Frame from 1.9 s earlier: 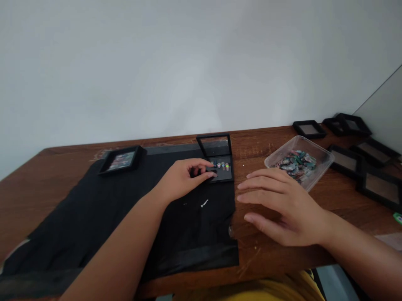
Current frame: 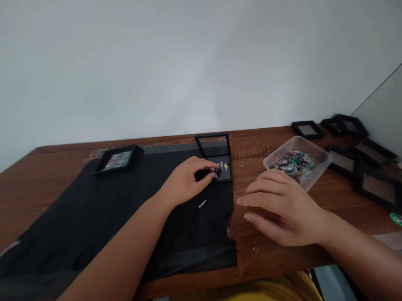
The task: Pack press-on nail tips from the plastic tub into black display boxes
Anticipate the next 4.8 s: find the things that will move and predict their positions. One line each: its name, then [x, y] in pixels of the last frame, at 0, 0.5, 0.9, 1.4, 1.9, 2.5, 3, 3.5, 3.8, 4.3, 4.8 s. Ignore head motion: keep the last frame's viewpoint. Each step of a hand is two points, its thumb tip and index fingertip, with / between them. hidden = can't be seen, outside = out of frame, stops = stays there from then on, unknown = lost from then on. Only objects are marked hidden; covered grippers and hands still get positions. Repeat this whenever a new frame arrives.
left hand: [214, 173]/[218, 167] [212, 172]/[217, 167] [215, 173]/[216, 166] [218, 173]/[217, 167] [217, 174]/[218, 167] [216, 173]/[218, 162] [216, 173]/[218, 165] [218, 173]/[221, 173] [217, 173]/[219, 175] [214, 174]/[214, 176] [214, 174]/[213, 176]

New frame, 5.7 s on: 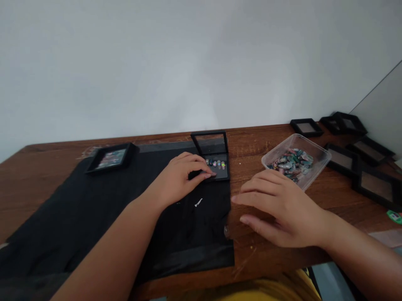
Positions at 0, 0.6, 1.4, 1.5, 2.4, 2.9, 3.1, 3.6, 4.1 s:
left hand: [212, 172]/[212, 175] [212, 171]/[209, 174] [211, 171]/[210, 174] [211, 171]/[210, 174] [210, 171]/[211, 173] [207, 169]/[207, 169] [205, 169]/[205, 171] [214, 173]/[211, 168] [214, 174]/[209, 169]
right hand: [242, 217]/[231, 203] [243, 216]/[230, 200] [242, 218]/[230, 201] [242, 218]/[230, 201] [242, 219]/[230, 202] [242, 218]/[230, 202] [244, 216]/[230, 201] [243, 216]/[230, 201] [253, 192]/[244, 177]

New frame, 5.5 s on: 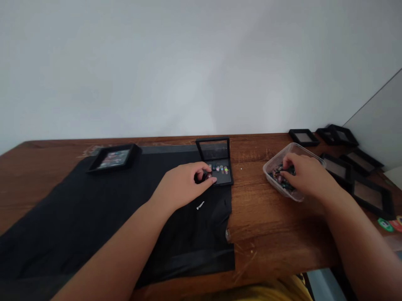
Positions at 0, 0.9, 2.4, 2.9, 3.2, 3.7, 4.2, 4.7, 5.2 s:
gray patterned press-on nail tip: hidden hidden [251, 196] [242, 203] [246, 196] [246, 198] [233, 190] [224, 185] [217, 181]
silvery press-on nail tip: hidden hidden hidden hidden hidden [252, 197] [249, 195] [249, 197] [255, 189]
left hand: [213, 177]/[208, 175] [190, 148]/[192, 146] [244, 202]/[245, 181] [248, 210]/[248, 199] [243, 200]/[248, 197] [242, 195]/[246, 198] [218, 175]/[222, 180] [213, 176]/[213, 182] [216, 182]/[216, 185]
right hand: [284, 171]/[285, 169] [294, 174]/[282, 170] [250, 202]/[261, 185] [244, 209]/[248, 178] [243, 203]/[249, 180] [250, 196]/[247, 194] [252, 195]/[246, 196] [249, 198]/[250, 198] [252, 192]/[260, 180]

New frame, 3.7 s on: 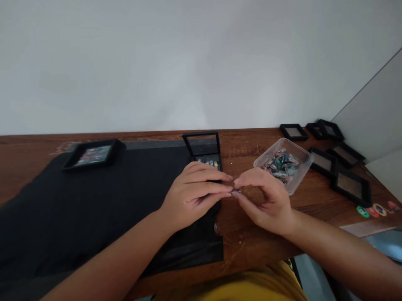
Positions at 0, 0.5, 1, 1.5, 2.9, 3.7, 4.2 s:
gray patterned press-on nail tip: [233, 192] [221, 185] [212, 180] [206, 176] [206, 173] stops
silvery press-on nail tip: [238, 191] [235, 190] [236, 191] [242, 183] stops
left hand: [229, 190]/[233, 193] [205, 170]/[210, 175] [202, 172]/[203, 178] [205, 177]/[206, 180] [210, 174]/[207, 170] [209, 175]/[207, 172] [205, 174]/[203, 173]
right hand: [237, 191]/[233, 189] [239, 189]/[232, 190] [237, 192]/[236, 192] [240, 186]/[247, 174] [242, 184]/[248, 173] [242, 184]/[250, 168] [243, 186]/[249, 169]

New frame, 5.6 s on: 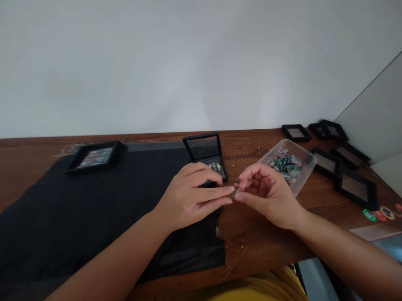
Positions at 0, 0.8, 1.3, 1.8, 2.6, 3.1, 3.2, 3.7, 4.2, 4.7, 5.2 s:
silvery press-on nail tip: [237, 190] [234, 198] [232, 206] [218, 188] [230, 196] [212, 172] stops
left hand: [229, 196]/[233, 191] [231, 202]/[237, 195] [234, 213]/[238, 203] [220, 192]/[222, 187] [229, 194]/[233, 191] [214, 174]/[213, 170] [214, 173]/[213, 171] [212, 175]/[209, 174] [211, 176]/[210, 174] [210, 174]/[208, 171] [204, 163]/[203, 169]
right hand: [235, 199]/[243, 183] [230, 211]/[242, 189] [228, 220]/[240, 192] [228, 206]/[235, 183] [225, 207]/[227, 205] [228, 206]/[225, 199] [228, 206]/[226, 197] [259, 168]/[258, 153] [273, 170]/[276, 167] [273, 170]/[275, 171] [271, 173]/[270, 174]

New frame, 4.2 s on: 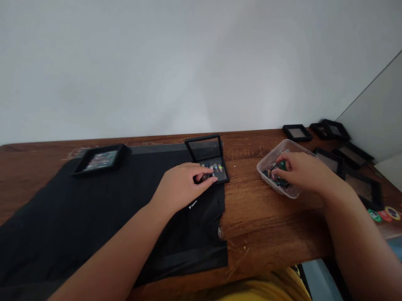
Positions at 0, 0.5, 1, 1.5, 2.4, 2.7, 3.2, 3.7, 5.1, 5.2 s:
dark decorated press-on nail tip: hidden hidden hidden hidden [263, 161] [239, 208] [240, 214] [235, 201] [220, 174] [220, 174]
left hand: [213, 177]/[212, 175] [212, 175]/[210, 172] [205, 164]/[205, 170] [204, 162]/[204, 168] [212, 170]/[215, 171] [242, 214]/[236, 189] [243, 220]/[239, 208] [240, 205]/[236, 202] [220, 173]/[223, 172] [220, 173]/[223, 171]
right hand: [274, 170]/[277, 167] [275, 170]/[276, 171] [272, 173]/[272, 174] [270, 174]/[272, 175] [263, 161]/[264, 167] [239, 205]/[242, 208] [231, 211]/[237, 216] [230, 195]/[235, 207] [235, 189]/[233, 193] [235, 190]/[233, 193]

